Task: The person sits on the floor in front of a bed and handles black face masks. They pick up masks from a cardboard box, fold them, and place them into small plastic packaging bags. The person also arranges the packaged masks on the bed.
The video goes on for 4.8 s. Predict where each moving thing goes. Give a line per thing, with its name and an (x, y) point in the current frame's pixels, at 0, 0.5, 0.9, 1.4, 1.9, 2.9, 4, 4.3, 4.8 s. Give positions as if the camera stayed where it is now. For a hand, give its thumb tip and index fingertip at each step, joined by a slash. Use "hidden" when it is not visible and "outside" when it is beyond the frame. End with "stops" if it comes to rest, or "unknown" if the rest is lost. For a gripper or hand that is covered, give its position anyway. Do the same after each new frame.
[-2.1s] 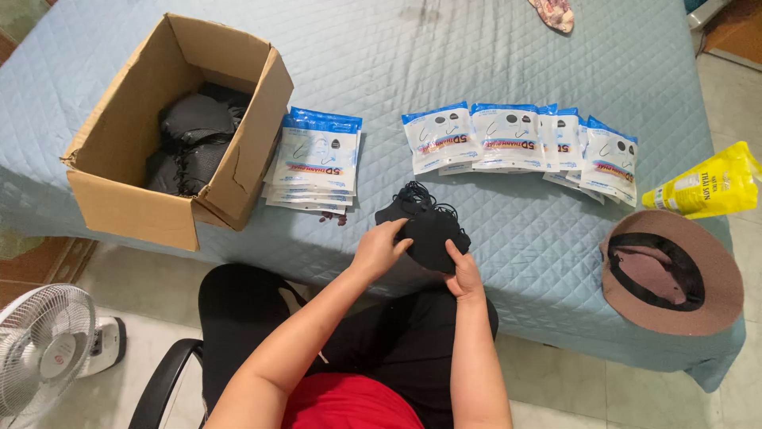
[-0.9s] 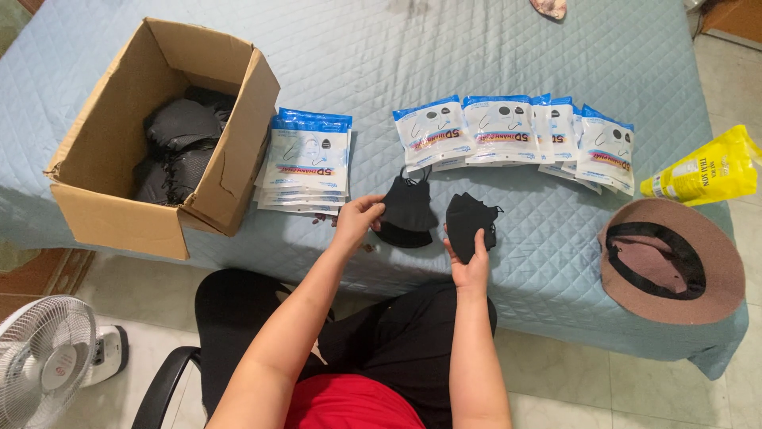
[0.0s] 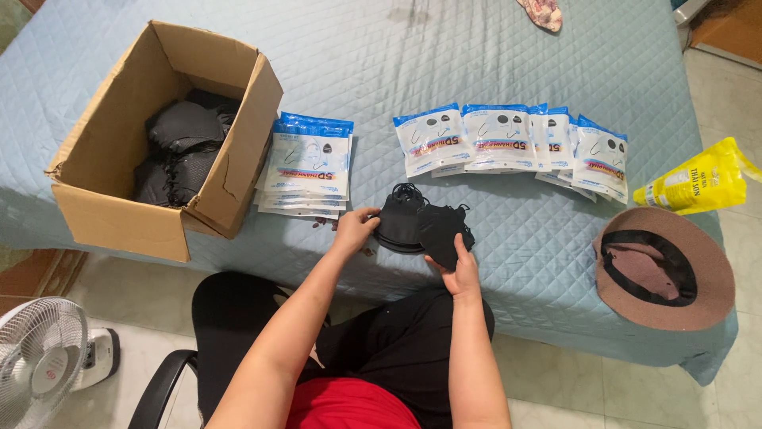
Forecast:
black face mask: hidden hidden hidden (425, 242) (417, 226) (398, 219) (396, 222) (400, 213) (400, 213)
left hand: (378, 220)/(379, 212) (406, 231)/(403, 217) (408, 238)/(405, 221) (407, 237)/(402, 234) (394, 215)/(397, 208) (376, 218)/(379, 211) (377, 222)/(377, 210) (377, 219)/(377, 208) (413, 231)/(408, 214)
right hand: (457, 232)/(446, 234) (441, 238)/(435, 236) (439, 238)/(434, 235) (438, 240)/(433, 237) (450, 234)/(442, 234) (464, 229)/(455, 232) (457, 232)/(448, 234) (468, 230)/(448, 233) (447, 236)/(433, 238)

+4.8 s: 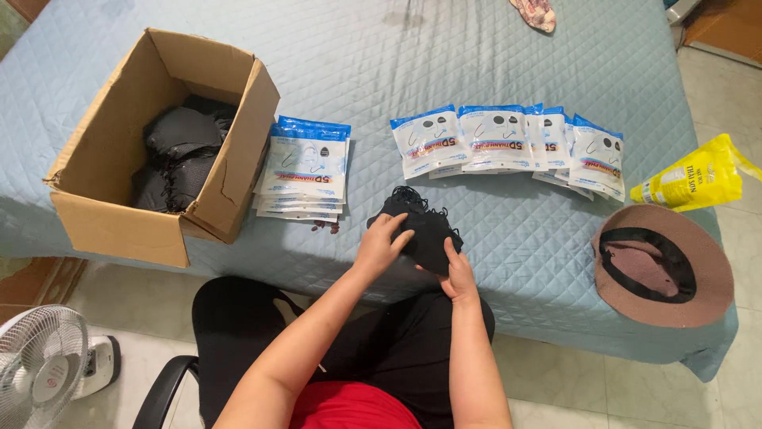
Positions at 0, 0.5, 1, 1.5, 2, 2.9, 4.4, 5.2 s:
stack of black face masks: (430, 242) (429, 243) (429, 247) (437, 247) (460, 230) (443, 235) (426, 241) (426, 242)
black face mask: hidden hidden (421, 240) (417, 233) (404, 221) stops
left hand: (412, 231)/(406, 215) (412, 237)/(406, 214) (399, 228)/(399, 223) (397, 227)/(396, 222) (387, 222)/(386, 212) (380, 224)/(377, 212) (393, 253)/(389, 203) (394, 254)/(388, 205)
right hand: (446, 236)/(433, 239) (442, 238)/(432, 238) (440, 238)/(430, 236) (445, 235)/(433, 232) (482, 230)/(468, 231) (462, 230)/(447, 233) (439, 237)/(430, 233) (438, 238)/(431, 232)

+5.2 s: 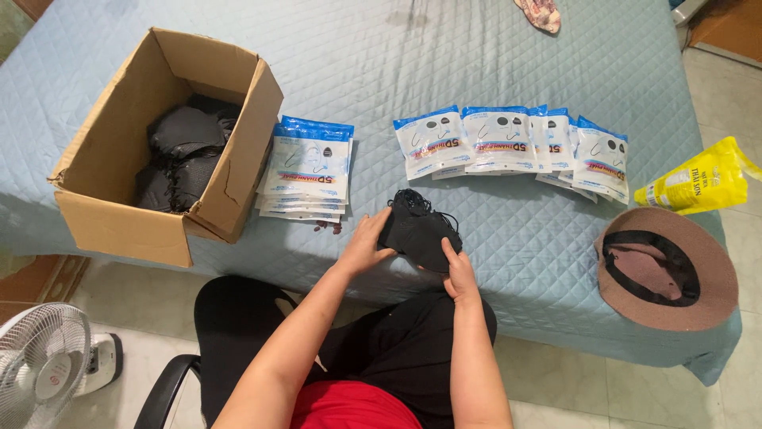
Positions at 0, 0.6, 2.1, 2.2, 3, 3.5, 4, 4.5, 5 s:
stack of black face masks: (429, 242) (429, 242) (430, 242) (432, 242) (428, 245) (429, 249) (431, 247) (442, 246) (464, 229)
black face mask: hidden hidden hidden hidden hidden (423, 245) (424, 242) (420, 228) (406, 219)
left hand: (396, 254)/(391, 205) (396, 254)/(391, 207) (395, 254)/(390, 208) (395, 256)/(390, 207) (406, 243)/(400, 214) (399, 237)/(396, 233) (399, 240)/(398, 235) (393, 222)/(394, 216) (381, 222)/(382, 214)
right hand: (441, 238)/(433, 233) (441, 237)/(432, 233) (441, 237)/(432, 234) (444, 236)/(435, 235) (447, 238)/(431, 238) (442, 238)/(429, 236) (445, 235)/(434, 232) (448, 234)/(440, 230) (484, 228)/(473, 232)

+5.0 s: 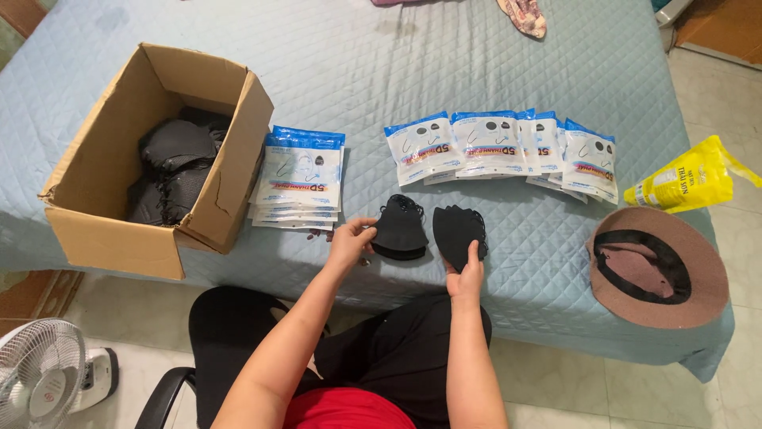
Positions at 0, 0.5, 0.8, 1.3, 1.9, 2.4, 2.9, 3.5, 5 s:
stack of black face masks: (457, 235) (446, 238) (442, 239) (440, 238) (439, 238) (438, 239) (431, 242) (426, 244) (445, 241)
right hand: (476, 234)/(466, 238) (461, 234)/(453, 237) (458, 236)/(450, 238) (454, 236)/(445, 239) (453, 236)/(445, 239) (452, 236)/(443, 239) (445, 238)/(437, 236) (441, 240)/(433, 238) (452, 237)/(444, 239)

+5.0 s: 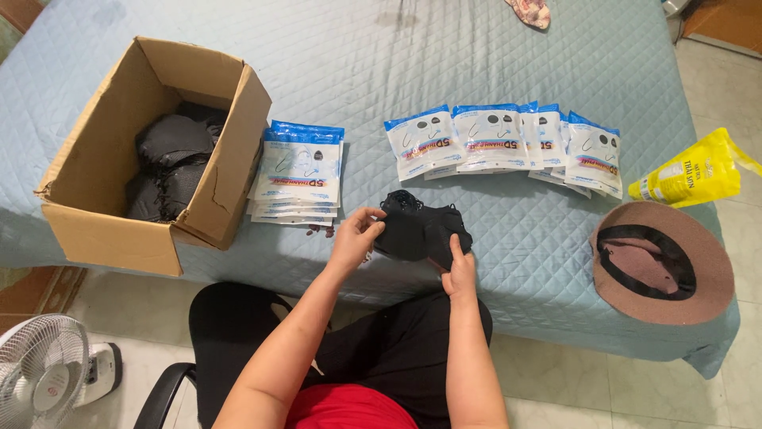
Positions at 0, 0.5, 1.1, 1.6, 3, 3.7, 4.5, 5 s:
stack of black face masks: (445, 236) (457, 235) (451, 232) (436, 239) (431, 245) (456, 232) (435, 239) (428, 240)
black face mask: (405, 234) (414, 212) (398, 227) (396, 219) (396, 219) hidden hidden hidden
black face mask: hidden hidden hidden hidden (418, 235) (398, 218) (396, 226) (389, 213)
left hand: (383, 227)/(384, 215) (376, 205)/(379, 194) (376, 231)/(376, 213) (372, 227)/(369, 212) (388, 232)/(390, 223) (370, 221)/(370, 210) (391, 254)/(380, 207) (388, 255)/(381, 207)
right hand: (452, 232)/(444, 234) (466, 230)/(457, 237) (465, 230)/(454, 237) (452, 235)/(437, 239) (442, 236)/(433, 239) (470, 230)/(459, 232) (446, 236)/(436, 237) (437, 237)/(431, 237)

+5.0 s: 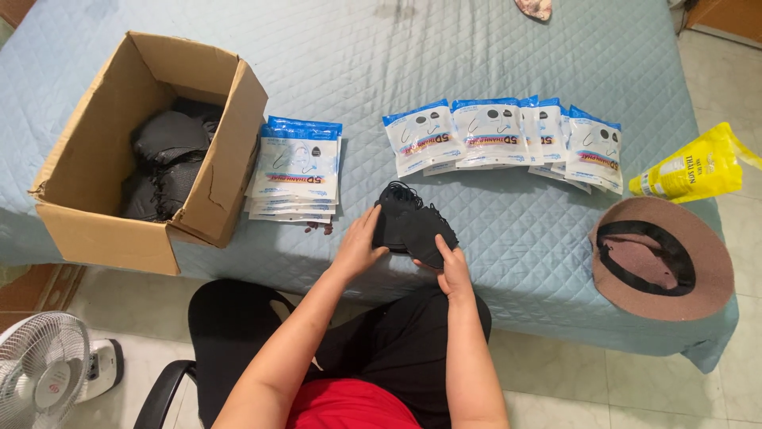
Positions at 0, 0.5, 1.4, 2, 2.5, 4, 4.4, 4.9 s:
stack of black face masks: (427, 236) (428, 238) (427, 244) (421, 252) (423, 249) (443, 242) stops
black face mask: hidden hidden hidden (414, 242) (409, 233) (391, 228) stops
left hand: (387, 251)/(380, 203) (386, 252)/(379, 203) (395, 231)/(391, 209) (396, 234)/(390, 233) (388, 226)/(389, 219) (377, 234)/(368, 214) stops
right hand: (436, 233)/(430, 233) (437, 234)/(431, 233) (448, 241)/(431, 240) (432, 248)/(424, 246) (433, 245)/(428, 242) (451, 240)/(449, 244) stops

